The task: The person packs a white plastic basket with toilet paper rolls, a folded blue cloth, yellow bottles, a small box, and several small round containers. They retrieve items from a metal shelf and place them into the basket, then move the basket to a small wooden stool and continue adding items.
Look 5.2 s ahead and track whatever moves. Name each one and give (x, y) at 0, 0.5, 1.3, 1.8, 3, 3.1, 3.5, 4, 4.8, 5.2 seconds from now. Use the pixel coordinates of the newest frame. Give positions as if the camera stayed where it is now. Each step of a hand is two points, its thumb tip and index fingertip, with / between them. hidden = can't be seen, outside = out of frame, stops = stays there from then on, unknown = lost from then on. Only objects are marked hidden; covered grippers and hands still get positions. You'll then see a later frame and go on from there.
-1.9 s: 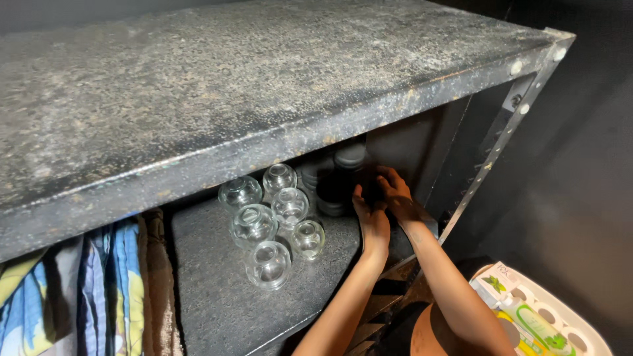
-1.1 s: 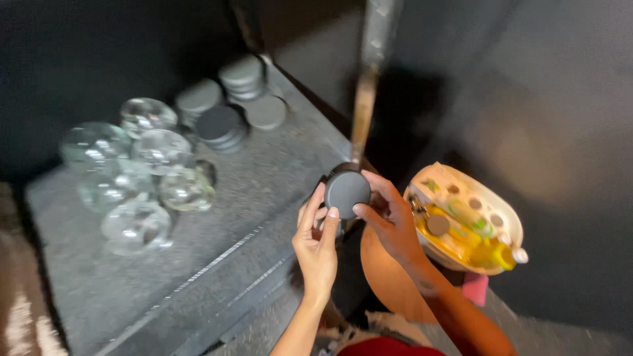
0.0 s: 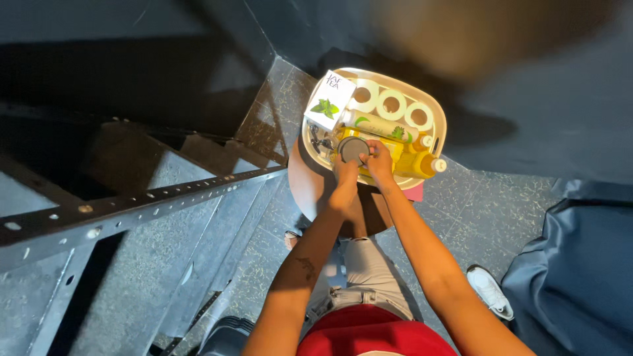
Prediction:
dark grey round disc: (354, 151) (341, 149) outside stops
grey round disc: hidden hidden hidden hidden outside outside (169, 354) (277, 251) (160, 114) (164, 125)
left hand: (354, 160)/(336, 153) (353, 154)/(332, 149) (160, 299)/(135, 284) outside outside outside (181, 329)/(169, 297) (268, 252)/(259, 232) (172, 116)/(158, 111) (159, 142)/(161, 140)
right hand: (355, 153)/(362, 141) (353, 149)/(361, 136) (164, 260)/(148, 248) outside outside (6, 335)/outside (224, 312)/(206, 272) (286, 255)/(294, 225) (159, 113)/(147, 95) (154, 137)/(137, 111)

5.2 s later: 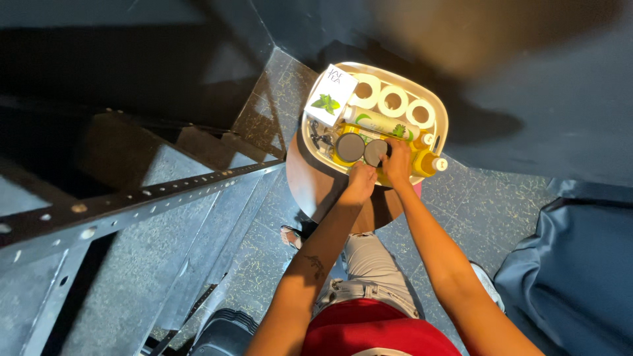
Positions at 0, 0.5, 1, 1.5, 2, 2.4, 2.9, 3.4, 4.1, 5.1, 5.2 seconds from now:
grey round disc: (376, 152) (440, 315) (440, 315) (440, 315) (440, 315) (440, 315) (440, 315) (440, 315) hidden hidden hidden
dark grey round disc: (214, 115) (214, 115) (214, 115) (214, 115) (236, 170) (234, 191) (323, 281) (414, 252) (456, 304) (436, 298) (436, 298)
left hand: (374, 159)/(361, 157) (395, 270)/(401, 254) (344, 279)/(346, 267) (246, 217)/(223, 197) (236, 195)/(219, 182) (236, 217)/(209, 201) (319, 294)/(302, 266) (409, 263)/(399, 240) (455, 317)/(434, 293) (392, 312)/(397, 295) (373, 311)/(377, 293)
right hand: (379, 155)/(385, 137) (404, 264)/(409, 252) (355, 268)/(353, 259) (259, 199)/(264, 177) (247, 179)/(261, 158) (251, 205)/(259, 176) (332, 293)/(348, 264) (410, 262)/(426, 246) (452, 309)/(464, 298) (395, 301)/(398, 291) (377, 298)/(377, 285)

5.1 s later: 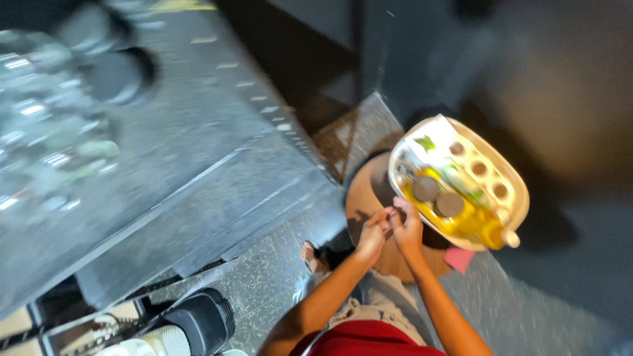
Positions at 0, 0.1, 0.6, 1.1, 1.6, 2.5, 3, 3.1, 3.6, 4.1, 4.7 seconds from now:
dark grey round disc: (117, 76) (117, 76) (117, 76) (117, 76) (103, 67) (299, 194) (403, 174) (418, 198) (426, 204) (426, 194) (424, 191)
left hand: (393, 225)/(396, 207) (370, 227)/(372, 208) (192, 208)/(183, 181) (76, 98)/(83, 102) (71, 89)/(78, 93) (288, 222)/(267, 188) (402, 180)/(393, 158) (419, 199)/(409, 180) (429, 194)/(420, 193) (428, 194)/(417, 185) (413, 192)/(410, 187)
right hand: (394, 213)/(396, 202) (373, 213)/(371, 199) (212, 179)/(202, 162) (97, 77)/(118, 39) (98, 82)/(119, 47) (298, 218)/(316, 178) (404, 178)/(414, 168) (420, 195)/(428, 190) (431, 199)/(425, 206) (434, 195)/(430, 200) (437, 205)/(433, 204)

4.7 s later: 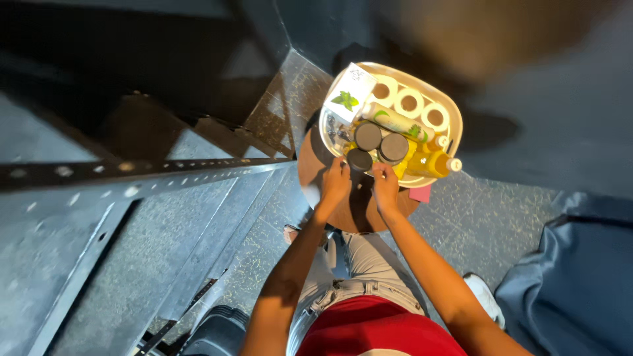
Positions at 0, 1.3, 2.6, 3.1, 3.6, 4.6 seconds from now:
dark grey round disc: hidden outside (185, 278) (391, 208) (438, 273) (413, 177)
left hand: (349, 165)/(345, 159) outside (207, 248)/(198, 227) (396, 217)/(398, 201) (435, 274)/(437, 257) (405, 175)/(399, 165)
right hand: (377, 167)/(374, 166) outside (231, 238)/(223, 212) (404, 221)/(410, 220) (428, 282)/(436, 285) (417, 178)/(413, 180)

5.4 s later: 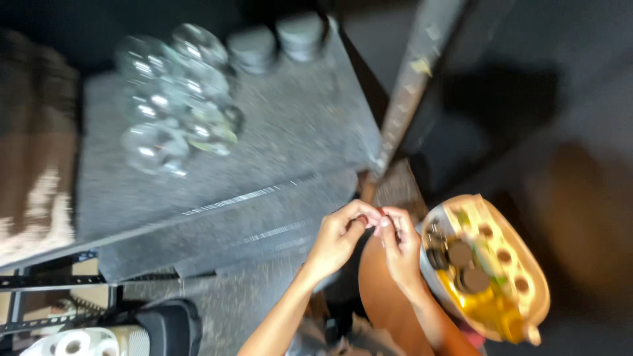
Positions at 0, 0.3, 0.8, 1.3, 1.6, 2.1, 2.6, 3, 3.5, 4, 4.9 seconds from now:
grey round disc: (300, 30) (300, 30) (290, 33) (287, 32) (276, 36) (310, 204) (347, 175) (349, 144) (345, 135) (344, 121) (428, 272)
left hand: (366, 223)/(384, 217) (288, 128)/(289, 101) (269, 55)/(255, 22) (271, 48)/(260, 19) (269, 56)/(259, 32) (304, 201)/(301, 171) (352, 166)/(353, 154) (361, 139)/(355, 140) (360, 130)/(357, 139) (356, 122)/(346, 123) (388, 211)/(392, 203)
right hand: (388, 225)/(383, 213) (314, 132)/(317, 111) (282, 64)/(308, 11) (282, 56)/(306, 10) (284, 71)/(304, 24) (297, 241)/(330, 183) (360, 179)/(366, 159) (363, 140)/(374, 136) (365, 128)/(370, 138) (361, 116)/(368, 125) (396, 202)/(393, 196)

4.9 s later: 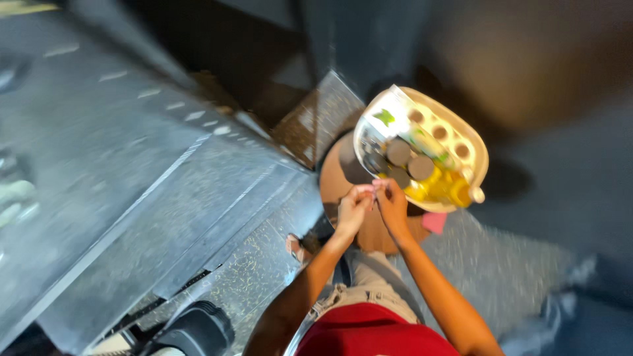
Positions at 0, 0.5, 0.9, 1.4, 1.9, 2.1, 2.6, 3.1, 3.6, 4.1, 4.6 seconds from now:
grey round disc: (234, 42) (234, 42) (234, 42) (232, 43) (243, 54) (257, 84) (329, 227) (402, 233) (393, 197) (403, 264) (405, 259)
left hand: (371, 199)/(373, 190) (298, 203)/(301, 190) (214, 97)/(207, 76) (217, 71)/(198, 62) (221, 76)/(209, 77) (226, 107)/(218, 102) (315, 235)/(316, 214) (396, 239)/(392, 223) (396, 207)/(390, 191) (408, 264)/(402, 249) (405, 266)/(402, 248)
right hand: (376, 188)/(373, 183) (311, 187)/(305, 181) (229, 72)/(225, 50) (211, 35)/(229, 30) (227, 65)/(246, 53) (243, 95)/(258, 77) (328, 236)/(337, 214) (407, 238)/(413, 230) (399, 205)/(406, 204) (418, 260)/(406, 272) (413, 252)/(402, 284)

